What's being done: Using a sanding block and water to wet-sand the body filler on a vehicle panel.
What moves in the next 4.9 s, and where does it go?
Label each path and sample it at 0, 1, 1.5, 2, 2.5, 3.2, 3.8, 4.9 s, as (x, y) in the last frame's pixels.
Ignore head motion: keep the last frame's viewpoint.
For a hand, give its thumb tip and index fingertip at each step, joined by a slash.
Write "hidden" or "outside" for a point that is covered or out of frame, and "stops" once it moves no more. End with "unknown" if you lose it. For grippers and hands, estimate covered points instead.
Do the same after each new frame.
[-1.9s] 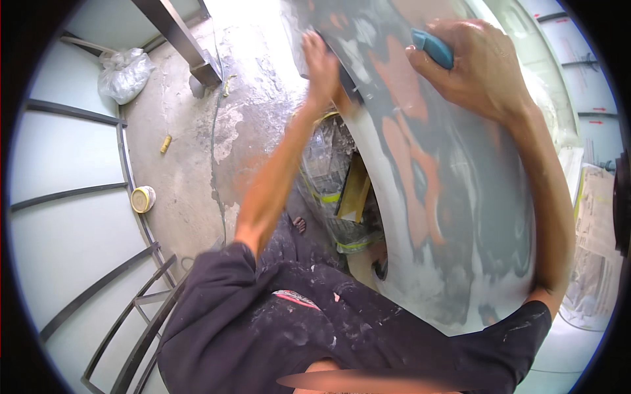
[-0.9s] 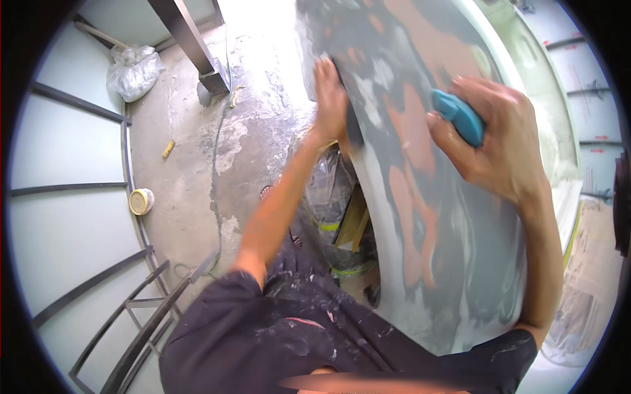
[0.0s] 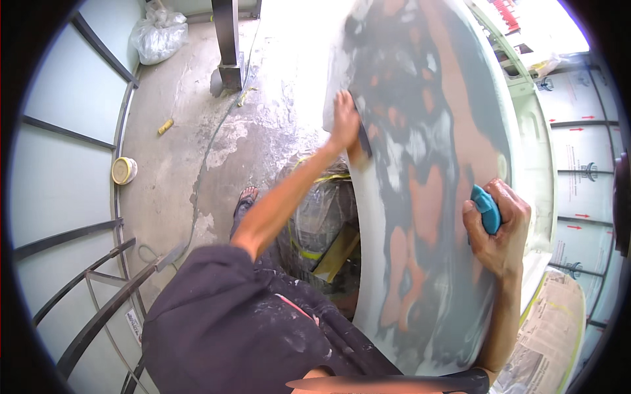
wooden sanding block with sandpaper: (361, 133) (347, 100) (373, 201) (374, 228) (344, 117) (377, 124) (358, 64) (374, 104)
blue sponge cloth: (486, 209) (481, 223) (466, 224) (474, 209) (467, 200) (465, 192) (485, 181) (491, 170)
left hand: (355, 114)/(346, 92) (342, 73)/(330, 56) (372, 186)/(373, 145) (375, 220)/(380, 178) (342, 94)/(333, 72) (376, 99)/(368, 69) (361, 39)/(354, 22) (384, 72)/(375, 39)
right hand: (473, 202)/(488, 212) (466, 214)/(479, 212) (459, 216)/(472, 213) (460, 205)/(474, 204) (457, 195)/(469, 196) (459, 188)/(474, 192) (481, 181)/(487, 172) (485, 164)/(496, 150)

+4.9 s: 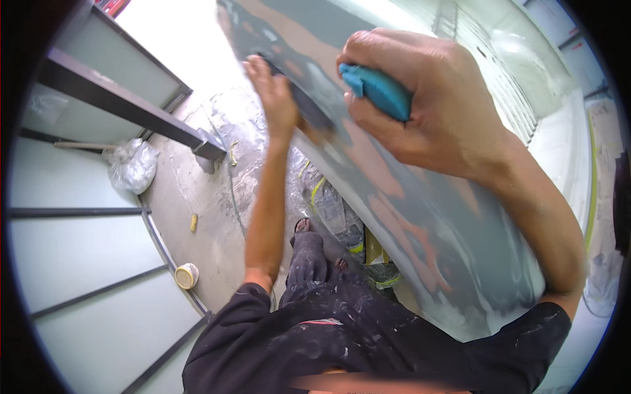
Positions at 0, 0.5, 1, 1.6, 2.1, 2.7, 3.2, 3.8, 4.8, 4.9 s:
wooden sanding block with sandpaper: (301, 101) (265, 149) (299, 242) (336, 302) (300, 288) (312, 316) (330, 340) (359, 364) (382, 344) (382, 340)
blue sponge cloth: (377, 91) (383, 139) (299, 270) (314, 316) (298, 294) (292, 311) (313, 332) (322, 327) (389, 338) (387, 333)
left hand: (281, 74)/(256, 56) (259, 132)/(247, 116) (301, 226)/(309, 228) (321, 296)/(323, 285) (289, 285)/(310, 281) (282, 298)/(300, 271) (302, 336)/(317, 317) (313, 325)/(323, 313) (391, 339)/(394, 327) (390, 335)/(394, 323)
right hand: (363, 91)/(361, 67) (380, 140)/(380, 130) (292, 268)/(308, 245) (326, 311)/(325, 304) (312, 290)/(314, 280) (313, 323)/(311, 309) (329, 346)/(333, 333) (360, 371)/(365, 357) (386, 344)/(377, 339) (388, 340)/(379, 336)

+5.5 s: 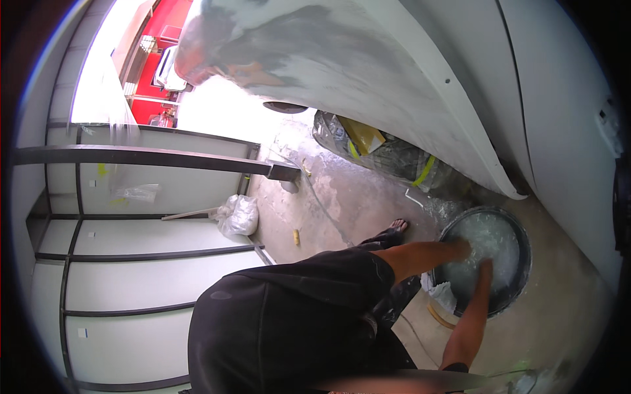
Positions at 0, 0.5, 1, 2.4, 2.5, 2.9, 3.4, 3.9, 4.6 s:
wooden sanding block with sandpaper: (487, 285) (491, 285) (357, 130) (217, 80) (214, 82) (236, 69) (211, 75) (219, 68) (225, 67)
blue sponge cloth: (465, 263) (456, 262) (241, 97) (215, 41) (201, 47) (209, 51) (205, 46) (204, 47) (199, 57)
left hand: (461, 260)/(462, 256) (457, 263)/(468, 249) (242, 101)/(248, 87) (205, 47)/(198, 41) (198, 53)/(194, 49) (194, 47)/(201, 41) (197, 44)/(203, 39) (195, 48)/(201, 43) (192, 59)/(199, 55)
right hand: (484, 257)/(485, 259) (508, 266)/(495, 271) (353, 156)/(358, 118) (215, 85)/(206, 82) (215, 87)/(205, 83) (241, 72)/(231, 62) (213, 77)/(204, 74) (225, 68)/(213, 63) (234, 65)/(220, 67)

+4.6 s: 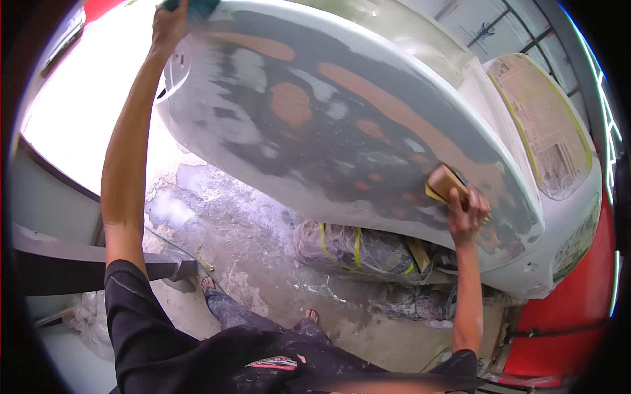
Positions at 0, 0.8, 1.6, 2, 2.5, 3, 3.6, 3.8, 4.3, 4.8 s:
wooden sanding block with sandpaper: (456, 192) (339, 118) (286, 89) (384, 137) (301, 103) (284, 85) (470, 201) (324, 103) (468, 195) (249, 49)
blue sponge cloth: (195, 8) (167, 68) (178, 76) (181, 86) (168, 84) (177, 95) (164, 90) (166, 99) (167, 89) (190, 91)
left hand: outside/(191, 4) (153, 60)/(152, 66) (162, 72)/(170, 72) (179, 88)/(177, 81) (158, 82)/(163, 82) (170, 95)/(178, 91) (156, 86)/(156, 84) (162, 92)/(163, 88) (159, 85)/(162, 81) (178, 86)/(181, 81)
right hand: (455, 195)/(448, 181) (323, 123)/(305, 99) (275, 91)/(254, 73) (389, 145)/(367, 124) (296, 107)/(276, 87) (270, 88)/(249, 68) (455, 200)/(455, 187) (313, 105)/(296, 82) (457, 193)/(454, 180) (230, 54)/(212, 38)

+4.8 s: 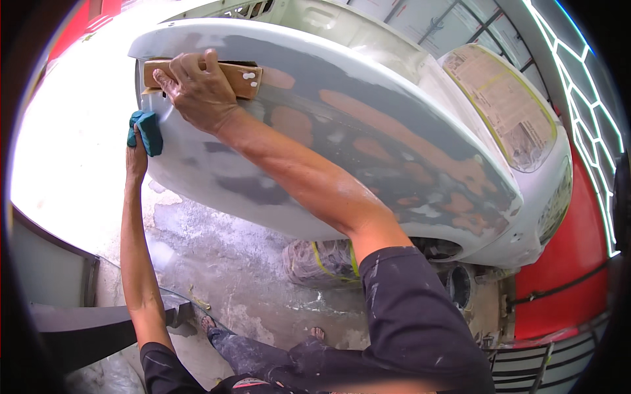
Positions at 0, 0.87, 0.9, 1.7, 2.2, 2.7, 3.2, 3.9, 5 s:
wooden sanding block with sandpaper: (202, 79) (189, 84) (183, 84) (209, 65) (363, 127) (311, 127) (191, 81) (252, 98) (187, 78)
blue sponge cloth: (146, 132) (154, 130) (149, 130) (148, 132) (147, 132) (125, 138) (154, 133) (139, 142) (152, 129)
left hand: (134, 128)/(136, 122) (141, 120)/(147, 120) (138, 122)/(142, 122) (137, 125)/(144, 128) (129, 128)/(135, 128) (117, 131)/(121, 128) (140, 129)/(144, 125) (131, 129)/(137, 134) (141, 120)/(146, 123)
right hand: (184, 87)/(164, 72) (173, 89)/(154, 77) (176, 91)/(156, 79) (202, 69)/(176, 55) (359, 135)/(337, 112) (313, 127)/(282, 111) (173, 90)/(155, 72) (257, 104)/(225, 85) (178, 84)/(161, 71)

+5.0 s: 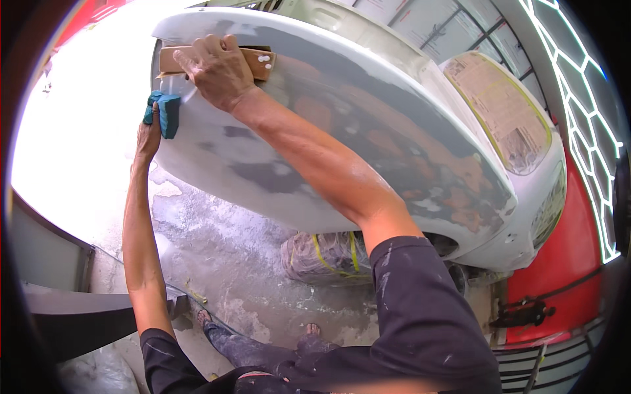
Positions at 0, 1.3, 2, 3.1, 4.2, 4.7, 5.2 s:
wooden sanding block with sandpaper: (217, 62) (420, 194) (396, 180) (336, 138) (208, 69) (441, 181) (261, 90)
blue sponge cloth: (165, 113) (145, 111) (130, 115) (148, 121) (173, 108) (133, 116) (144, 116)
left hand: (155, 102)/(158, 107) (142, 105)/(147, 103) (122, 110)/(127, 104) (137, 110)/(139, 107) (159, 98)/(164, 102) (127, 109)/(134, 102) (137, 107)/(139, 103)
right hand: (208, 67)/(192, 51) (419, 194)/(406, 186) (385, 182)/(377, 170) (335, 145)/(315, 127) (179, 77)/(169, 63) (437, 185)/(432, 172) (248, 95)/(232, 77)

